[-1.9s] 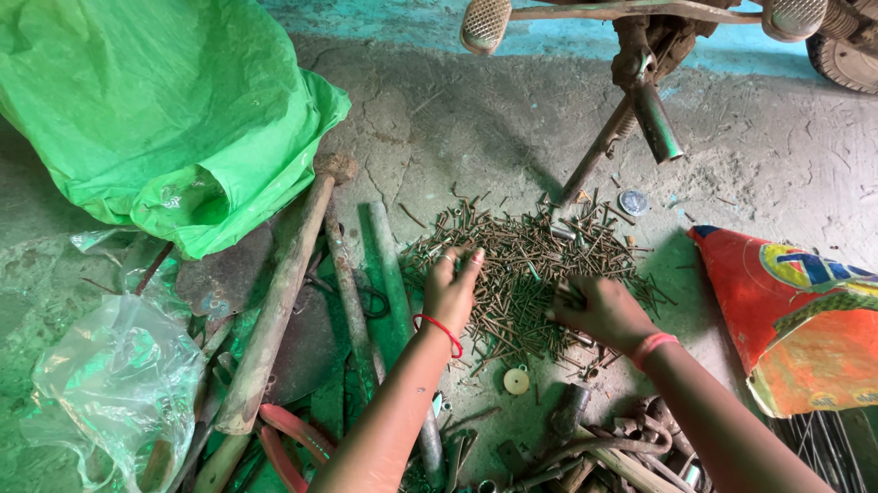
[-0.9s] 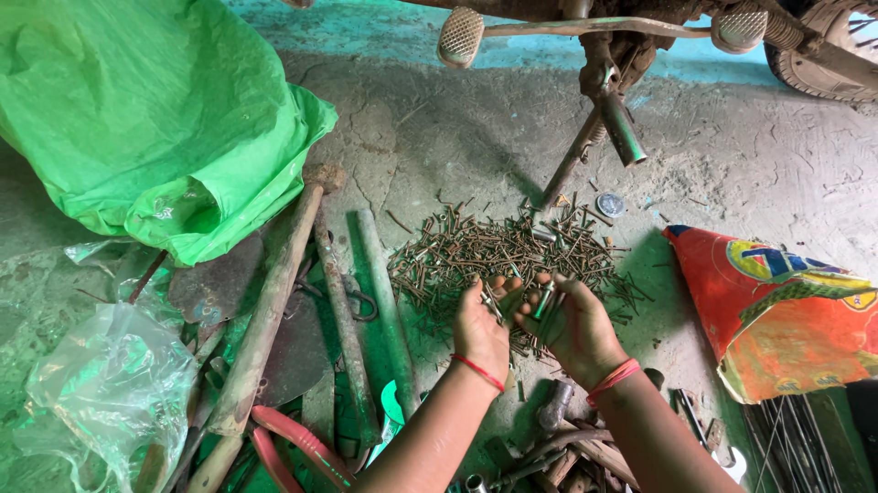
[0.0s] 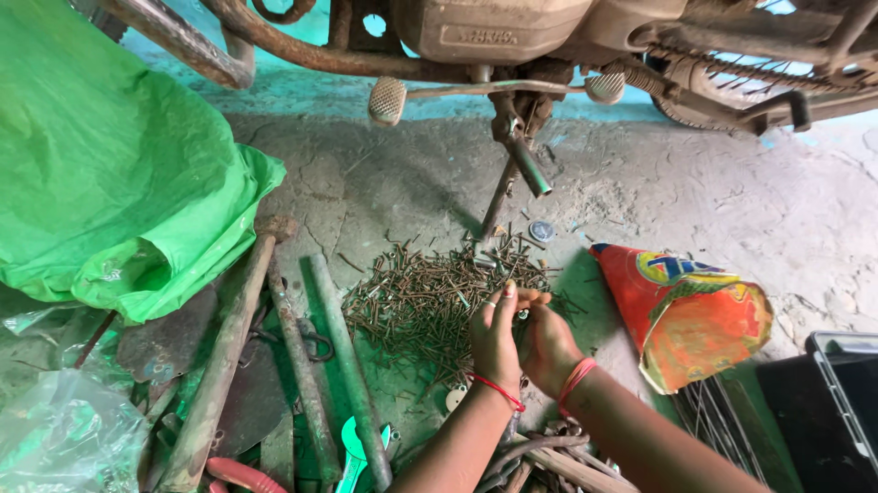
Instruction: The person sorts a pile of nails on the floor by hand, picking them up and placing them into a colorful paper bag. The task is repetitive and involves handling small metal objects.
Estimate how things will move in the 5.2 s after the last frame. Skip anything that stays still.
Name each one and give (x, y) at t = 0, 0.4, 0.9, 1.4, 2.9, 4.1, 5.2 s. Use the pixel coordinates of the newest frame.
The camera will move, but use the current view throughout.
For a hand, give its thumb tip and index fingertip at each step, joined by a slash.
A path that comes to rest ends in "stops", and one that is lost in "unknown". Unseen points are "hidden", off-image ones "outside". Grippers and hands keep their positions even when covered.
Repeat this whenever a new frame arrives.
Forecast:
orange printed bag: (682, 312) (682, 312) (682, 312) (671, 322) (696, 274) (723, 297) (731, 290)
handful of rusty nails: (525, 326) (592, 303) (688, 322) (686, 373) hidden hidden hidden
left hand: (508, 287)/(533, 296) (559, 256)/(590, 265) (656, 291)/(635, 295) (654, 384)/(649, 351) (631, 313)/(624, 301) (681, 340)/(690, 300) (500, 363)/(518, 320)
right hand: (530, 305)/(513, 301) (586, 270)/(570, 275) (672, 289)/(647, 283) (682, 340)/(668, 348) (746, 298)/(738, 288) (787, 329)/(768, 315) (577, 322)/(568, 319)

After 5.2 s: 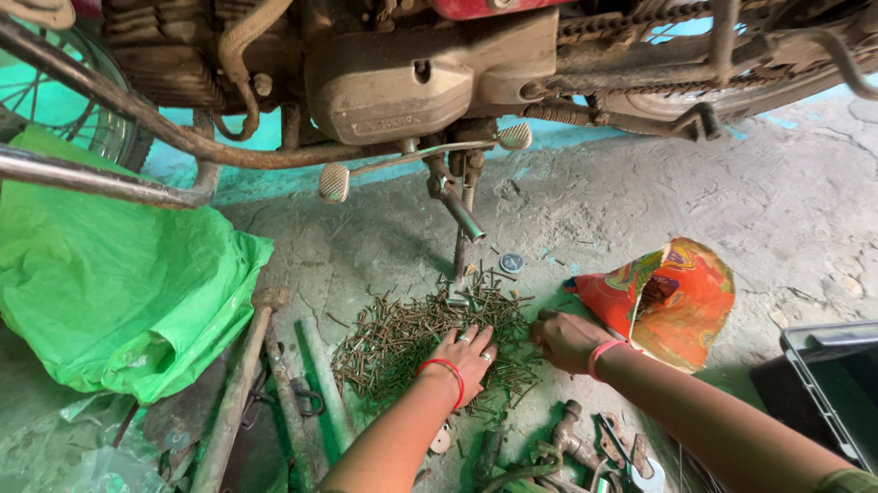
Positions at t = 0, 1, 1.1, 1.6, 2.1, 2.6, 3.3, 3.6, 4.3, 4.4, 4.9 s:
handful of rusty nails: hidden hidden hidden (529, 295) (510, 303) (514, 309) (528, 302) (533, 298) (535, 294) (539, 291) (534, 317)
left hand: (478, 390)/(492, 347) (470, 328)/(470, 300) (470, 337)/(470, 311) (481, 340)/(473, 322) (488, 321)/(489, 304) (490, 323)/(484, 308) (516, 320)/(507, 311) (499, 328)/(496, 316) (490, 327)/(488, 323) (486, 325)/(483, 322) (496, 314)/(496, 315)
right hand: (546, 343)/(539, 341) (505, 316)/(489, 300) (510, 319)/(499, 309) (524, 295)/(522, 289) (504, 303)/(506, 299) (509, 322)/(512, 312) (528, 284)/(523, 290) (525, 303)/(527, 301) (527, 293)/(527, 292) (532, 286)/(529, 293) (534, 284)/(525, 306)

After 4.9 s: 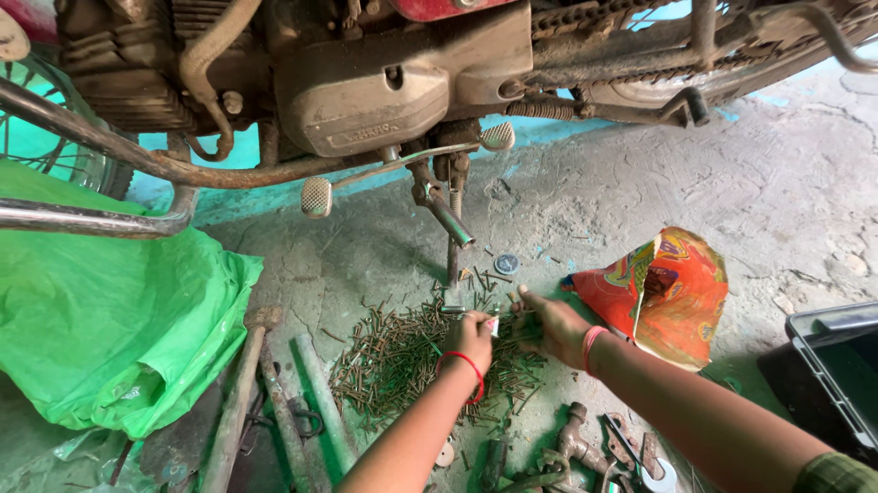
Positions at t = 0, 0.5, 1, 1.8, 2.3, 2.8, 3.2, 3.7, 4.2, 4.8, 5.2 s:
orange printed bag: (658, 294) (658, 294) (658, 294) (658, 294) (658, 294) (658, 294) (658, 294) (643, 310) (636, 293) (630, 299) (645, 296)
handful of rusty nails: (525, 322) (554, 317) (533, 298) (541, 302) (533, 329) (546, 330) (581, 319) (665, 281) (672, 277) hidden hidden
left hand: (489, 321)/(489, 322) (499, 335)/(495, 328) (509, 334)/(505, 326) (510, 347)/(500, 333) (482, 345)/(480, 343) (532, 320)/(526, 313) (572, 306)/(571, 295) (638, 316)/(631, 286) (655, 342)/(630, 289) (641, 333)/(620, 285) (607, 337)/(595, 300)
right hand: (523, 288)/(516, 311) (536, 303)/(541, 309) (529, 308)/(529, 301) (532, 283)/(527, 291) (518, 317)/(520, 326) (537, 286)/(524, 320) (574, 269)/(558, 296) (657, 233)/(638, 252) (670, 259)/(652, 254) (647, 268)/(644, 235) (634, 280)/(623, 270)

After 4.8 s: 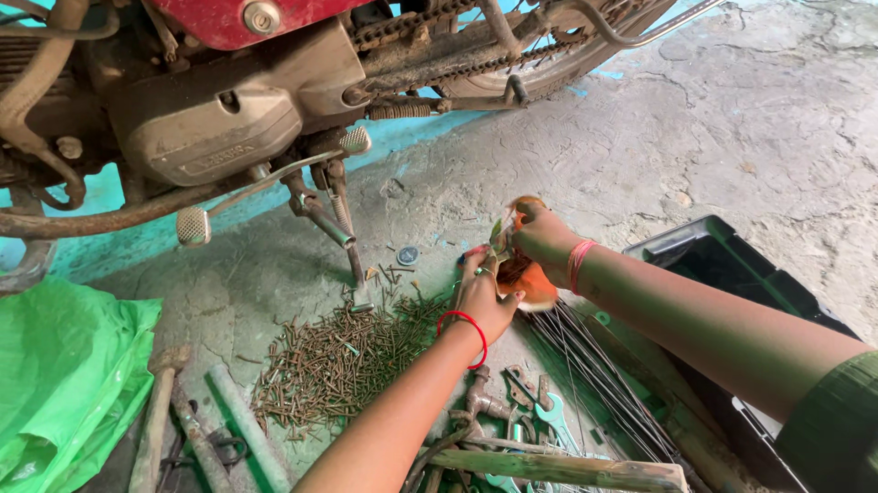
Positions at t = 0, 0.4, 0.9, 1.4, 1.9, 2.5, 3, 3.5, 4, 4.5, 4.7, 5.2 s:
orange printed bag: (519, 267) (526, 262) (532, 250) stops
small bunch of nails: hidden (473, 219) (473, 219) (473, 219) (459, 220) (471, 217) (481, 218) hidden hidden hidden (417, 280) (436, 301)
left hand: (519, 295)/(495, 256) (492, 304)/(479, 274) (444, 338)/(435, 310) (438, 347)/(424, 310) (431, 343)/(393, 301) (433, 349)/(392, 302) (429, 350)/(391, 300) (428, 349)/(393, 298) (426, 350)/(394, 297) (422, 323)/(400, 299) (401, 302)/(411, 298) (396, 293)/(417, 297)
right hand: (514, 237)/(510, 209) (497, 250)/(489, 243) (467, 286)/(460, 283) (491, 285)/(494, 282) (466, 253)/(465, 238) (470, 224)/(469, 220) (482, 228)/(483, 221) (481, 225)/(487, 220) (492, 223)/(498, 219) (431, 244)/(439, 254) (420, 287)/(422, 285) (432, 278)/(424, 291)

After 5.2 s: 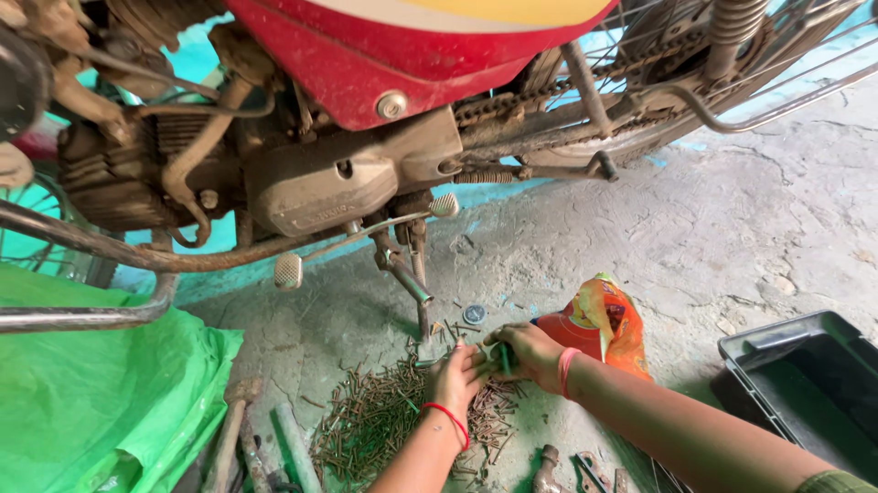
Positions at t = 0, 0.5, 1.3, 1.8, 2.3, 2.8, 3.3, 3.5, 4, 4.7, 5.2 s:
orange printed bag: (601, 326) (601, 326) (597, 352) (590, 327) (583, 328) (599, 314) stops
small bunch of nails: (502, 356) (536, 337) (598, 313) (592, 316) hidden hidden hidden hidden hidden hidden hidden
left hand: (459, 341)/(477, 347) (487, 315)/(511, 311) (600, 351)/(584, 350) (561, 329)/(552, 311) (556, 335)/(545, 313) (532, 349)/(530, 338) (430, 426)/(425, 407) (404, 433)/(397, 417) (367, 455)/(355, 435) (353, 463)/(342, 439) (356, 459)/(351, 447)
right hand: (497, 331)/(488, 343) (516, 308)/(516, 317) (582, 298)/(575, 289) (590, 305)/(576, 303) (597, 318)/(569, 306) (552, 328)/(542, 325) (519, 383)/(516, 381) (510, 395)/(506, 399) (465, 422)/(458, 418) (388, 424)/(391, 412) (423, 415)/(419, 413)

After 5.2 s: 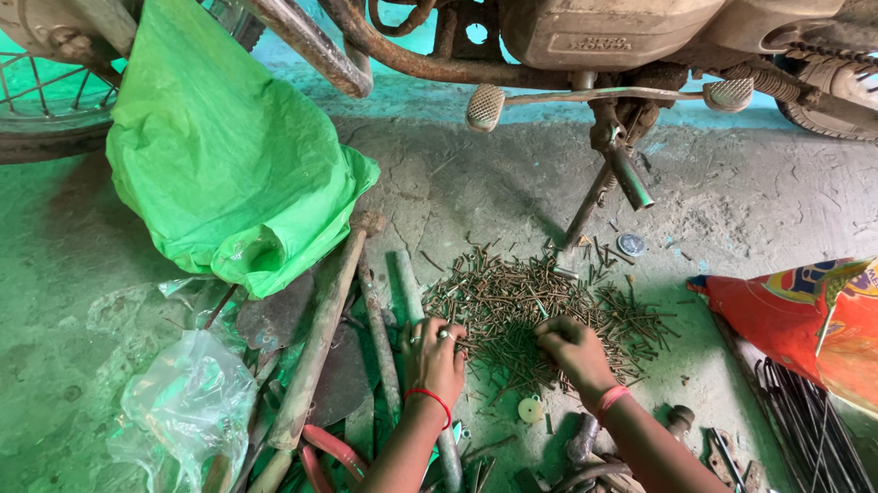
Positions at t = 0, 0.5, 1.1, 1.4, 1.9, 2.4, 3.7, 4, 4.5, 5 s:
few rusty nails: (543, 337) (530, 355) (539, 351) (527, 357) (528, 363) (525, 358) (537, 375) (510, 371) (557, 359) (535, 356)
left hand: (463, 351)/(462, 337) (480, 365)/(472, 346) (479, 358)/(474, 355) (477, 346)/(471, 343) (480, 337)/(476, 335) (514, 347)/(500, 333) (509, 366)/(512, 360) (489, 364)/(499, 355) (504, 374)/(494, 368) (512, 374)/(501, 369)
right hand: (542, 337)/(535, 333) (527, 359)/(526, 354) (527, 358)/(529, 351) (525, 369)/(530, 359) (532, 356)/(525, 340) (535, 351)/(533, 339) (539, 389)/(535, 368) (514, 388)/(516, 374) (558, 340)/(550, 341) (535, 367)/(531, 348)

